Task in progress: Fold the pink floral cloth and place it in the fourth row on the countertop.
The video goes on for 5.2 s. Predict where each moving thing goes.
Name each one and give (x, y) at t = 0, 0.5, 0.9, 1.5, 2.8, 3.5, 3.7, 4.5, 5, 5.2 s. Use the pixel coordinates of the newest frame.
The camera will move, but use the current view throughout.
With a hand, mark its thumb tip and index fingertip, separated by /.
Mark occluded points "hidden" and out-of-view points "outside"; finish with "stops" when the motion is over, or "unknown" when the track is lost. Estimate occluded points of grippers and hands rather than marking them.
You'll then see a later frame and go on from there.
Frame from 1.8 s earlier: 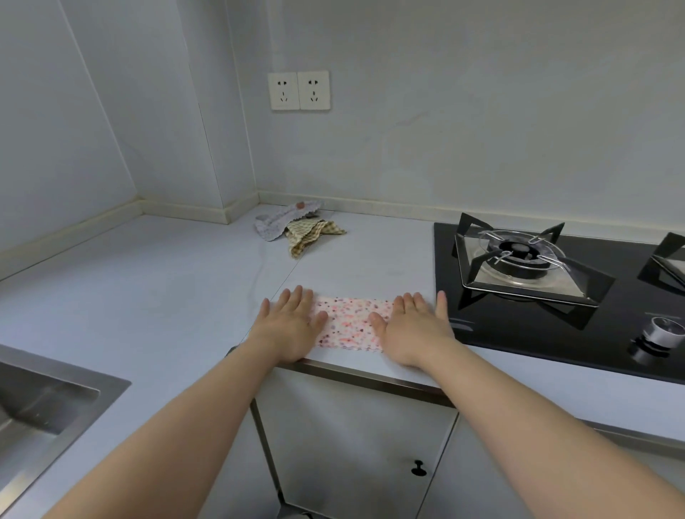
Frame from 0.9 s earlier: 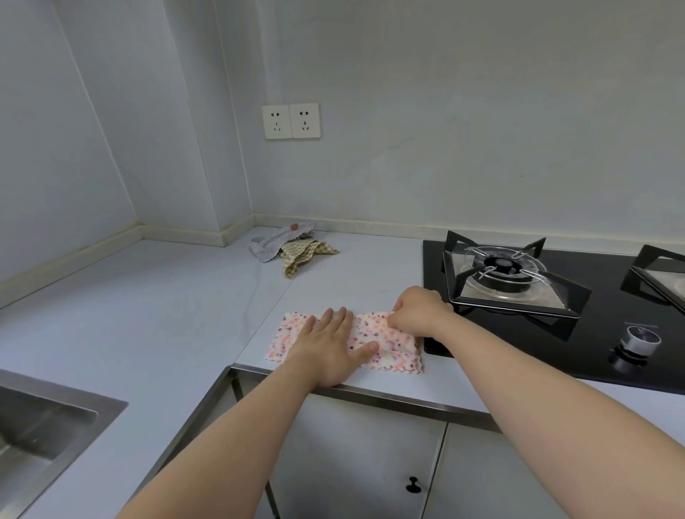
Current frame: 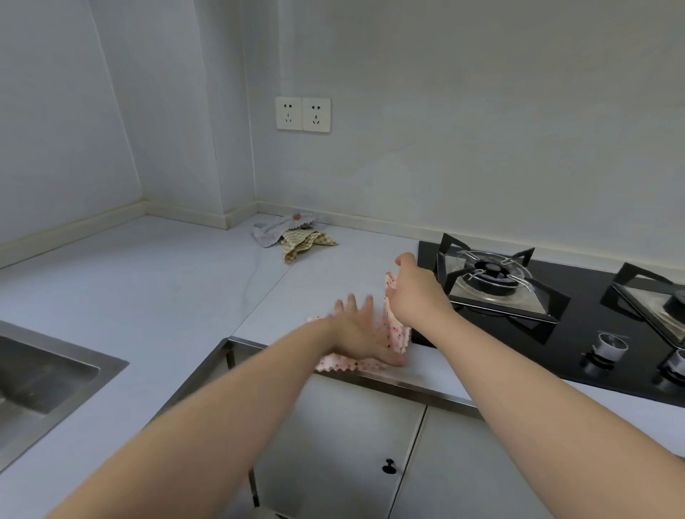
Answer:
pink floral cloth: (387, 345) (322, 345) (319, 347) (344, 346) (550, 497) outside outside outside outside outside
left hand: (403, 359)/(368, 291) (296, 321)/(296, 316) (296, 311)/(299, 314) (321, 321)/(321, 316) (511, 442)/(507, 421) outside outside outside outside outside
right hand: (394, 286)/(399, 266) (335, 317)/(335, 280) (303, 312)/(315, 294) (352, 322)/(360, 319) (577, 470)/(634, 483) outside outside outside outside outside

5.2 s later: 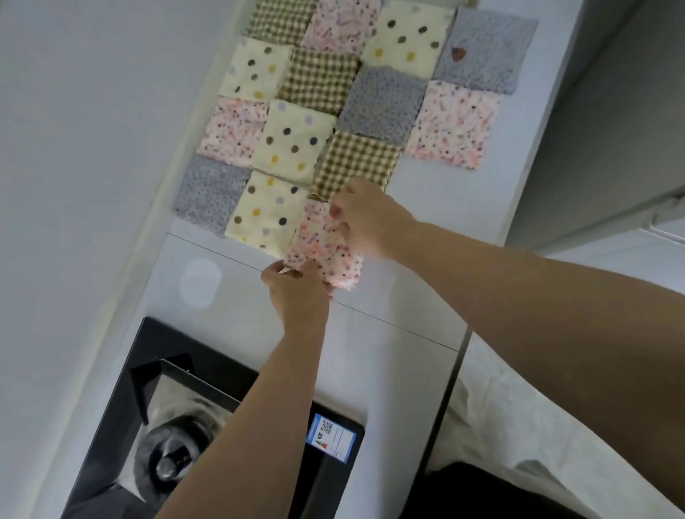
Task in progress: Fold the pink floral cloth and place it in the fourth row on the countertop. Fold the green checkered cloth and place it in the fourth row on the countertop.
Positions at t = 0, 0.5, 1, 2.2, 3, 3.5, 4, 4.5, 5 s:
pink floral cloth: (324, 245) (326, 253) (357, 429) hidden hidden hidden hidden hidden hidden
left hand: (308, 265)/(287, 265) (314, 279)/(276, 275) outside outside outside outside outside outside outside
right hand: (346, 224)/(340, 218) (358, 242)/(352, 238) (400, 502)/(372, 473) outside outside outside outside outside outside

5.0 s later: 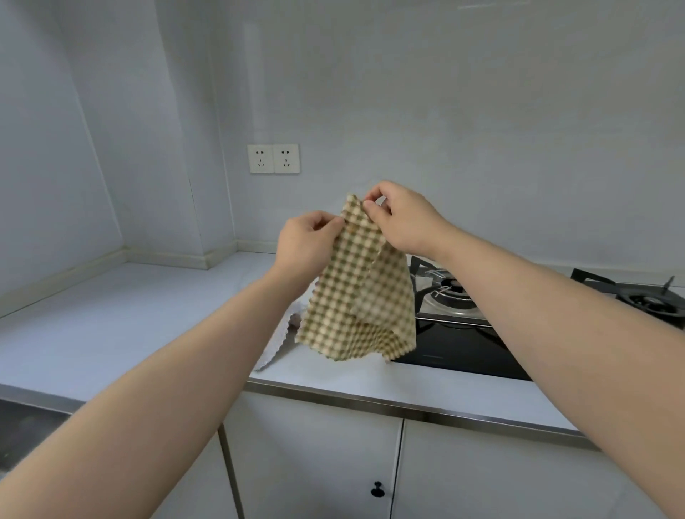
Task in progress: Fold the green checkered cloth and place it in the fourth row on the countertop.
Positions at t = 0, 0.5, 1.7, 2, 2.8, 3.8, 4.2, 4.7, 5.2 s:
green checkered cloth: (359, 289) (379, 291) (367, 363) (363, 371) (364, 358) (370, 344) (361, 359) (347, 353) (349, 364)
left hand: (339, 218)/(347, 228) (345, 216)/(350, 228) (320, 336)/(323, 349) (314, 346)/(314, 352) (323, 334)/(324, 332) (317, 322)/(324, 320) (316, 348)/(314, 343) (306, 370)/(303, 374) (328, 355)/(325, 359)
right hand: (364, 202)/(364, 207) (420, 244)/(427, 258) (436, 355)/(412, 350) (410, 365)/(402, 353) (397, 337)/(396, 318) (423, 327)/(428, 324) (417, 337)/(417, 331) (396, 357)/(395, 359) (361, 349)/(366, 352)

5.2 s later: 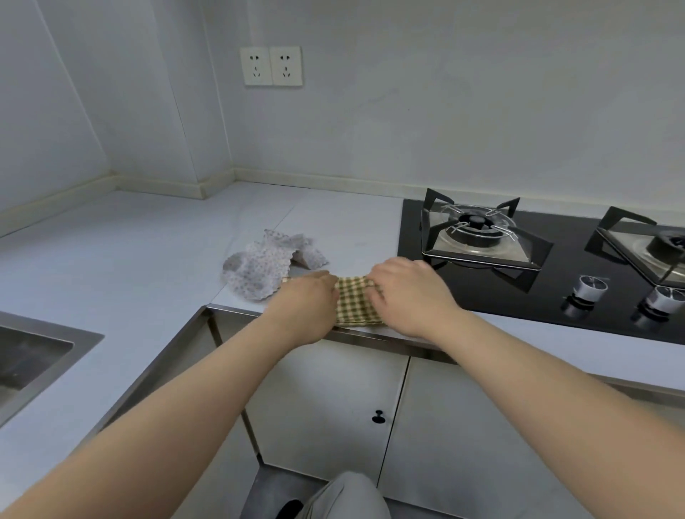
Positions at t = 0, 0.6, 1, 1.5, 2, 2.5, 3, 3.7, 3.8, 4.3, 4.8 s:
green checkered cloth: (354, 301) (352, 302) (346, 305) (349, 297) (367, 290) (395, 290) (375, 280) (359, 291) (359, 302) (394, 303) (472, 284)
left hand: (332, 290)/(329, 294) (298, 292)/(307, 288) (283, 279)/(285, 272) (289, 261)/(281, 258) (284, 246)/(305, 250) (400, 250)/(401, 246) (368, 231)/(370, 234) (337, 250)/(345, 239) (335, 248)/(340, 238) (345, 243)/(351, 235) (438, 222)/(446, 214)
right hand: (369, 285)/(374, 289) (401, 284)/(388, 279) (395, 277)/(393, 269) (392, 276)/(399, 273) (436, 270)/(398, 286) (395, 253)/(419, 268) (400, 275)/(429, 281) (406, 298)/(409, 291) (408, 308)/(413, 304) (413, 258)/(425, 278) (487, 273)/(498, 290)

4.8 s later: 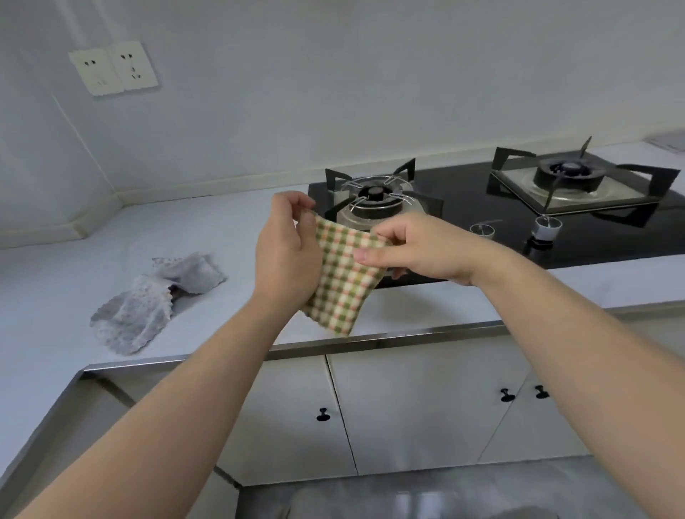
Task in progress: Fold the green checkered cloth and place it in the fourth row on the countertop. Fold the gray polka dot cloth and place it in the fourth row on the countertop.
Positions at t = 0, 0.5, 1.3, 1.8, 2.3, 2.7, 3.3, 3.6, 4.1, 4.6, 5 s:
green checkered cloth: (340, 274) (452, 185) outside outside outside outside outside outside hidden hidden hidden
gray polka dot cloth: (153, 300) (153, 300) (153, 300) (153, 300) (153, 300) (153, 300) (153, 300) (153, 300) (153, 300) (153, 300) (170, 295)
left hand: (301, 213)/(306, 203) (426, 137)/(410, 132) outside outside outside outside outside outside (481, 244)/(477, 236) (160, 294)/(147, 291) (141, 319)/(140, 330)
right hand: (354, 258)/(372, 271) (465, 222)/(494, 193) outside outside outside outside outside outside (537, 207)/(552, 243) (225, 284)/(223, 279) (211, 288)/(206, 284)

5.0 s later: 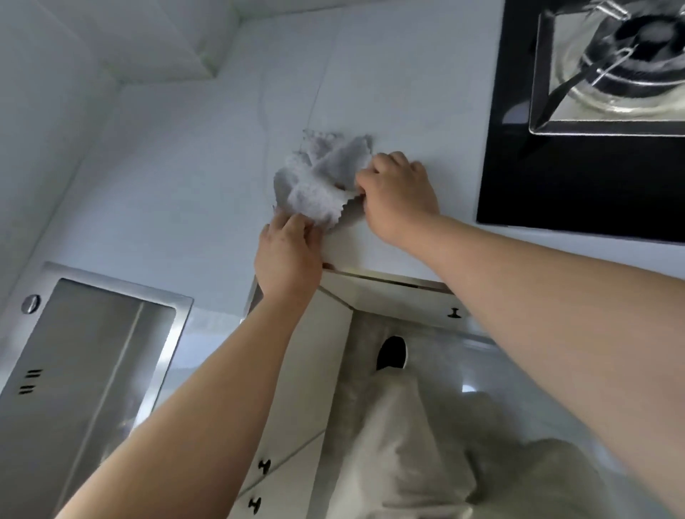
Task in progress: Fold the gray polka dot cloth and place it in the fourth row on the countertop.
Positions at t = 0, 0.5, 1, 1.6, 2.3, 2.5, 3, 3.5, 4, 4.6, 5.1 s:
gray polka dot cloth: (320, 180) (353, 171) (421, 244) (405, 134) (378, 228) (384, 209) (385, 185) (383, 183) (383, 179) (380, 177) (378, 175)
left hand: (309, 224)/(306, 231) (296, 180)/(292, 172) (298, 193)/(273, 214) (269, 104)/(288, 119) (308, 235)/(317, 242) (313, 198)/(320, 203) (322, 175)/(327, 160) (324, 165)/(315, 156) (322, 163)/(314, 147) (315, 156)/(315, 149) (362, 172)/(350, 136)
right hand: (373, 193)/(365, 183) (435, 134)/(418, 127) (542, 182)/(578, 158) (541, 45)/(519, 30) (440, 247)/(431, 236) (439, 193)/(436, 182) (426, 163)/(429, 152) (417, 176)/(421, 154) (420, 153)/(416, 140) (420, 152)/(421, 145) (382, 173)/(381, 141)

